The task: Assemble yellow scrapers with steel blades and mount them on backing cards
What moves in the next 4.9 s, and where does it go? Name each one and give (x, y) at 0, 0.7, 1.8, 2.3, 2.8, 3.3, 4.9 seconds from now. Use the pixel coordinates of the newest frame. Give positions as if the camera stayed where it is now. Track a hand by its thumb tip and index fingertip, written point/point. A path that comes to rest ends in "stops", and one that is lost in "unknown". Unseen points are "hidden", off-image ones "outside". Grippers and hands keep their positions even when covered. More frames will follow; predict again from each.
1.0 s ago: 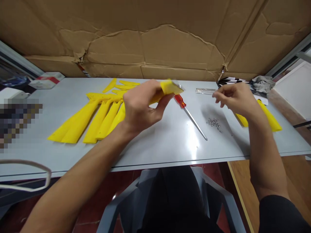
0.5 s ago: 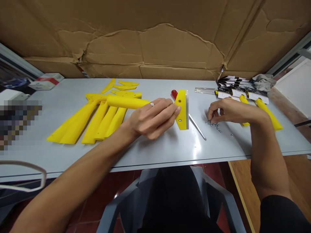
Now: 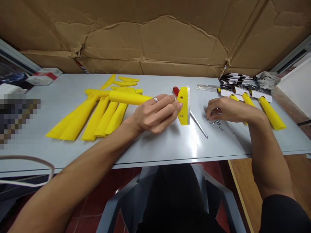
yellow scraper with steel blade: (155, 102) (155, 102) (163, 111) (162, 110) (161, 110) (159, 108) (177, 94)
left hand: (175, 108)/(182, 112) (176, 107)/(183, 111) (187, 122)/(187, 122) (187, 120)/(185, 121) (185, 117)/(185, 118) (184, 114)/(184, 117) (187, 101)/(180, 102)
right hand: (209, 120)/(209, 119) (209, 117)/(208, 116) (194, 106)/(193, 106) (192, 109)/(189, 109) (192, 111)/(190, 109) (194, 111)/(188, 106) (234, 135)/(234, 121)

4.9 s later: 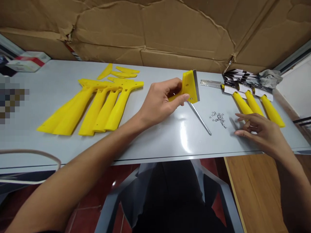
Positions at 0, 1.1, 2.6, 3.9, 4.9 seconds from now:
yellow scraper with steel blade: (186, 89) (187, 93) (179, 85) (168, 95) (174, 96)
left hand: (197, 98)/(188, 98) (197, 101)/(187, 101) (187, 91)/(182, 92) (190, 83)/(181, 80) (200, 89)/(190, 88)
right hand: (236, 134)/(237, 120) (212, 119)/(212, 110) (210, 114)/(209, 116) (216, 70)/(211, 66) (191, 101)/(194, 90)

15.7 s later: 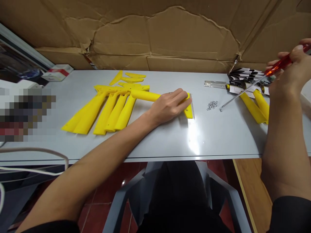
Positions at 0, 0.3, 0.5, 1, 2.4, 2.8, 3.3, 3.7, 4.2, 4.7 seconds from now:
yellow scraper with steel blade: (165, 100) (167, 100) (169, 101) (169, 101) (169, 106) (169, 98) (174, 104) (174, 115) (175, 117) (175, 118)
red-handled screwdriver: (262, 78) (262, 79) (254, 78) (224, 88) (245, 80) (247, 79) (249, 79) (251, 78) (255, 74) hidden
small steel screw: (221, 111) (221, 112) (220, 105) (193, 113) hidden hidden hidden hidden hidden hidden
left hand: (186, 100)/(190, 100) (184, 103)/(196, 98) (186, 105)/(200, 99) (189, 106)/(197, 100) (191, 111)/(196, 112) (191, 97)/(188, 92) (195, 93)/(184, 94) (193, 107)/(189, 105) (197, 109)/(189, 108) (197, 112)/(190, 109)
right hand: (289, 55)/(301, 44) (291, 57)/(303, 42) (278, 58)/(282, 50) (247, 63)/(247, 60) (272, 61)/(276, 54) (279, 54)/(284, 47) (284, 49)/(292, 44) (283, 54)/(291, 47) (299, 43)/(304, 42) unknown

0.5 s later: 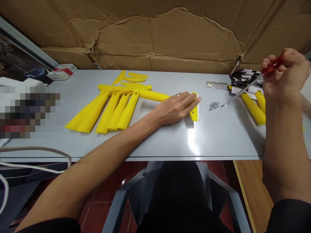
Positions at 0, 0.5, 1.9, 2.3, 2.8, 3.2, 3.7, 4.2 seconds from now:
yellow scraper with steel blade: (171, 101) (171, 101) (171, 106) (171, 98) (176, 104) (176, 115) (176, 117) (177, 118)
red-handled screwdriver: (257, 80) (226, 88) (248, 81) (250, 80) (252, 80) (254, 79) (257, 75) hidden
small steel screw: (222, 106) (195, 114) hidden hidden hidden hidden hidden hidden
left hand: (188, 106)/(202, 100) (191, 106)/(199, 101) (193, 111)/(198, 112) (193, 97)/(191, 92) (197, 93)/(187, 94) (195, 107)/(191, 106) (199, 110)/(191, 109) (198, 112)/(192, 110)
right hand: (281, 59)/(285, 52) (249, 64)/(249, 61) (275, 62)/(279, 55) (282, 56)/(287, 48) (288, 51)/(295, 46) (287, 56)/(295, 49) (303, 44)/(308, 43) unknown

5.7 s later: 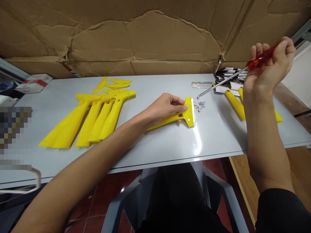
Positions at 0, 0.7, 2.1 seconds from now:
yellow scraper with steel blade: (172, 118) (168, 124) (168, 120)
red-handled screwdriver: (244, 69) (224, 78) (240, 71)
left hand: (193, 112)/(189, 110) (185, 122)/(187, 115) (187, 113)/(184, 113)
right hand: (292, 39)/(282, 42) (251, 50)/(247, 52) (274, 46)/(274, 45)

